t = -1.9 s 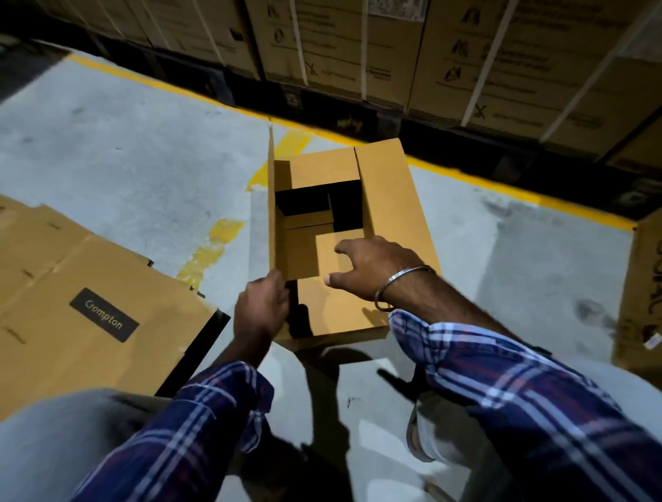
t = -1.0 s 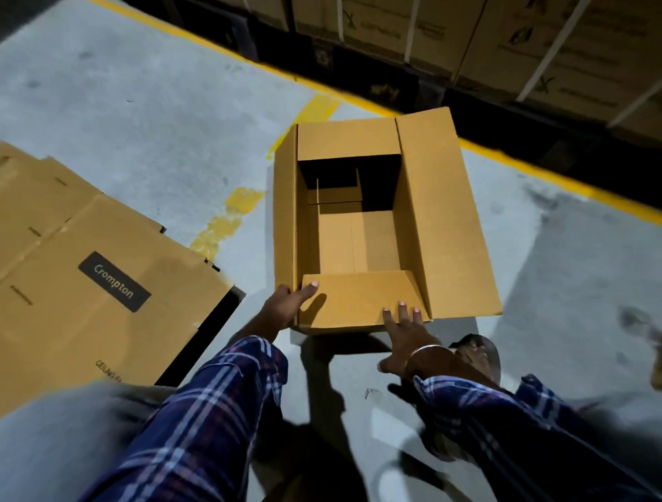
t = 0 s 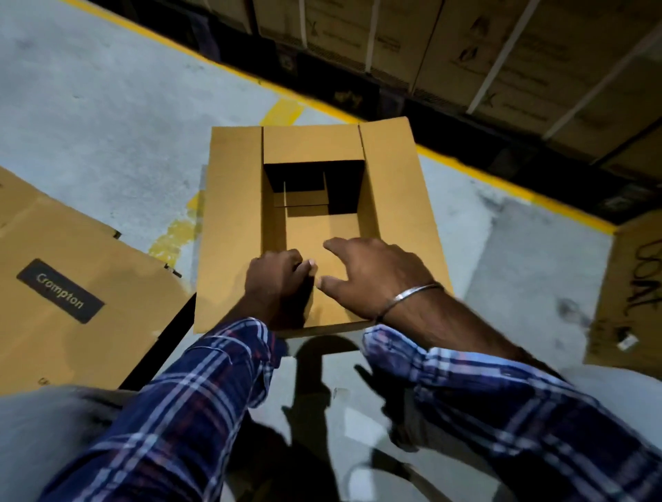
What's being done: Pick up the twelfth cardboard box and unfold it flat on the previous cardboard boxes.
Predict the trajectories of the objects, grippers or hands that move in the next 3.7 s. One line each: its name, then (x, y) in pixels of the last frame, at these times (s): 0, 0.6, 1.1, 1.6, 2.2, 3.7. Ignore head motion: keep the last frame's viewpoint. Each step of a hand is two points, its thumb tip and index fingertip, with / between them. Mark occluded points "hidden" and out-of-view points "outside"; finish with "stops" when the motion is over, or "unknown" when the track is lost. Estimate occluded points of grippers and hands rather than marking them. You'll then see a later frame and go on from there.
brown Crompton ceiling fan cardboard box: (319, 223) (323, 242) (317, 233) (318, 245) (314, 279) (309, 267)
left hand: (308, 260)/(298, 266) (310, 371)/(310, 321) (318, 334)/(314, 322) (323, 362)/(326, 342) (305, 398)/(316, 374) (301, 181)/(284, 145)
right hand: (317, 278)/(326, 249) (351, 328)/(355, 263) (354, 294)/(358, 250) (344, 298)/(348, 247) (344, 293)/(350, 240) (368, 262)/(381, 230)

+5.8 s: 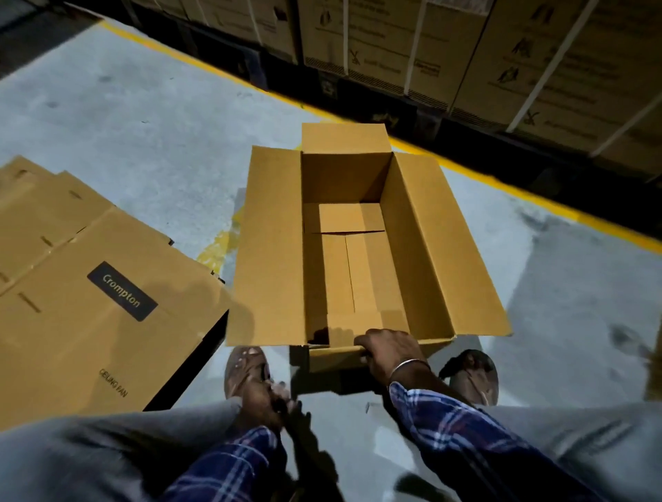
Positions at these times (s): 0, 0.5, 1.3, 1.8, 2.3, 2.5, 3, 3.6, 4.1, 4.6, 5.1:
brown Crompton ceiling fan cardboard box: (357, 254) (349, 227) (377, 187) (367, 257) (351, 250) (348, 248) (348, 250) (356, 250) (337, 253) (338, 249) (343, 246)
left hand: (263, 364)/(280, 377) (265, 311)/(294, 309) (408, 193)/(387, 118) (396, 326)/(416, 286) (350, 352)/(351, 310) (345, 347)/(327, 306) (346, 358)/(307, 316) (281, 277)/(290, 284) (267, 282)/(257, 278) (309, 285)/(288, 299) (311, 275)/(295, 282)
right hand: (361, 355)/(356, 351) (332, 303)/(328, 296) (415, 253)/(398, 239) (399, 340)/(379, 341) (409, 309)/(416, 323) (392, 305)/(390, 299) (359, 321)/(373, 303) (337, 316)/(335, 295) (349, 314)/(333, 286) (397, 278)/(434, 280) (384, 290)/(422, 294)

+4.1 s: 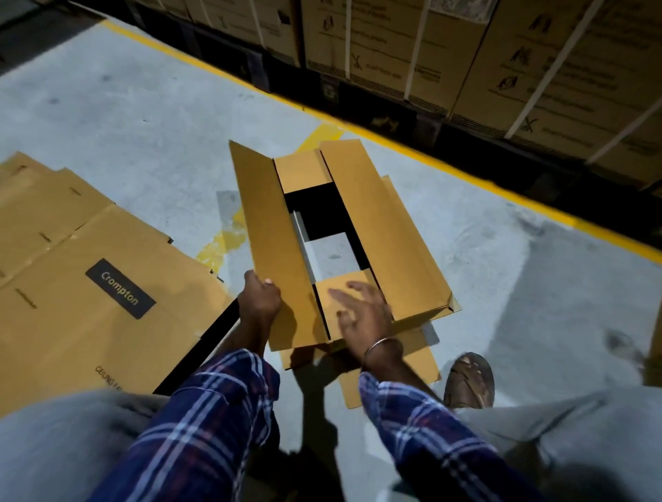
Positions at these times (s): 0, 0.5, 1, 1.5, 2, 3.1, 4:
brown Crompton ceiling fan cardboard box: (336, 254) (337, 250) (342, 247) (337, 250) (349, 242) (348, 245) (347, 258)
left hand: (266, 281)/(256, 278) (308, 285)/(287, 299) (310, 275)/(294, 282) (299, 272)/(295, 290) (324, 317)/(311, 282) (314, 263)/(308, 293) (333, 307)/(325, 279)
right hand: (348, 314)/(332, 286) (396, 280)/(431, 282) (383, 292)/(419, 296) (348, 312)/(396, 274) (454, 274)/(448, 235) (395, 251)/(394, 260) (360, 351)/(357, 334)

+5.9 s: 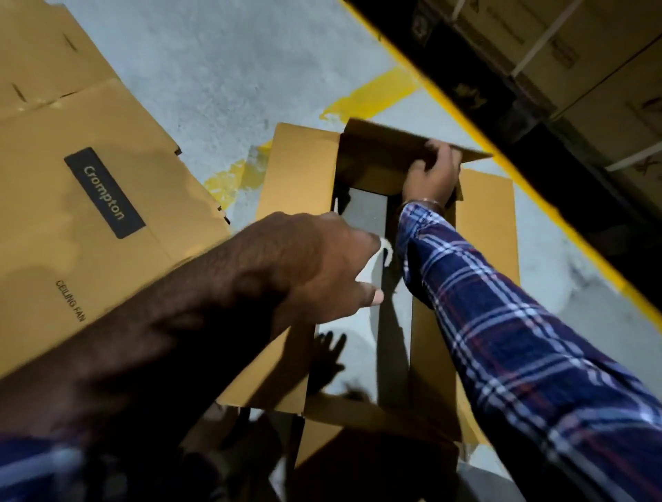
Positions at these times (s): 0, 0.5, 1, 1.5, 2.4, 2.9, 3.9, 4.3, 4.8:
brown Crompton ceiling fan cardboard box: (385, 290) (381, 293) (380, 286) (384, 293) (544, 355) (502, 419) (503, 371) (612, 459) (485, 346)
right hand: (420, 169)/(424, 151) (382, 165)/(394, 147) (385, 179)/(401, 143) (320, 392)/(325, 365) (587, 430)/(630, 479) outside outside outside outside/(590, 403)

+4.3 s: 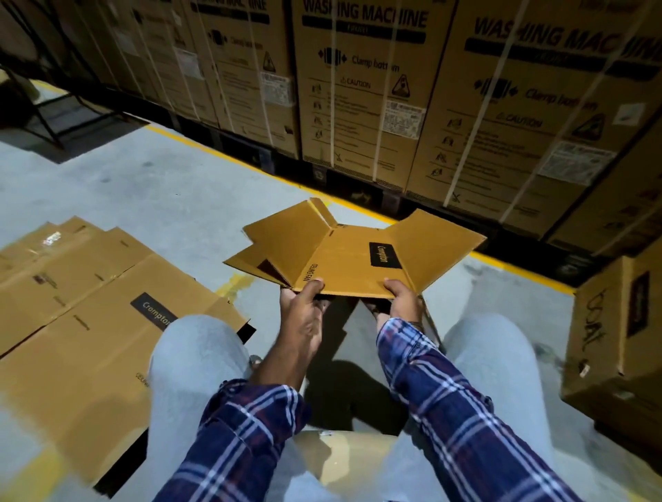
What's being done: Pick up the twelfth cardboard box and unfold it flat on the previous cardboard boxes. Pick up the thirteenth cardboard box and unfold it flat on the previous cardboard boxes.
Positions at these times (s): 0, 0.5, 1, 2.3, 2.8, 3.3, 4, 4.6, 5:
brown Crompton ceiling fan cardboard box: (346, 259) (312, 248) (220, 214) hidden (106, 349) (104, 345) (88, 325) (131, 302) (131, 302)
left hand: (324, 285)/(308, 277) (268, 269)/(266, 267) (171, 257)/(167, 254) unknown
right hand: (376, 279)/(389, 284) (359, 269)/(362, 263) (266, 223)/(275, 224) unknown

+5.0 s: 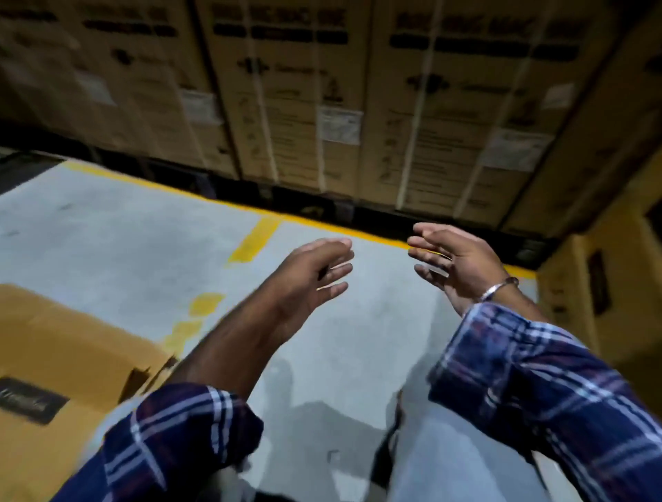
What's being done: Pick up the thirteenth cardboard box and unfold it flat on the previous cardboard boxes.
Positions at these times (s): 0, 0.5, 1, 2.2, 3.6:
brown Crompton cardboard box: hidden outside outside outside (297, 271)
left hand: (346, 246)/(353, 246) outside outside outside (251, 296)/(259, 298)
right hand: (426, 231)/(413, 228) outside unknown

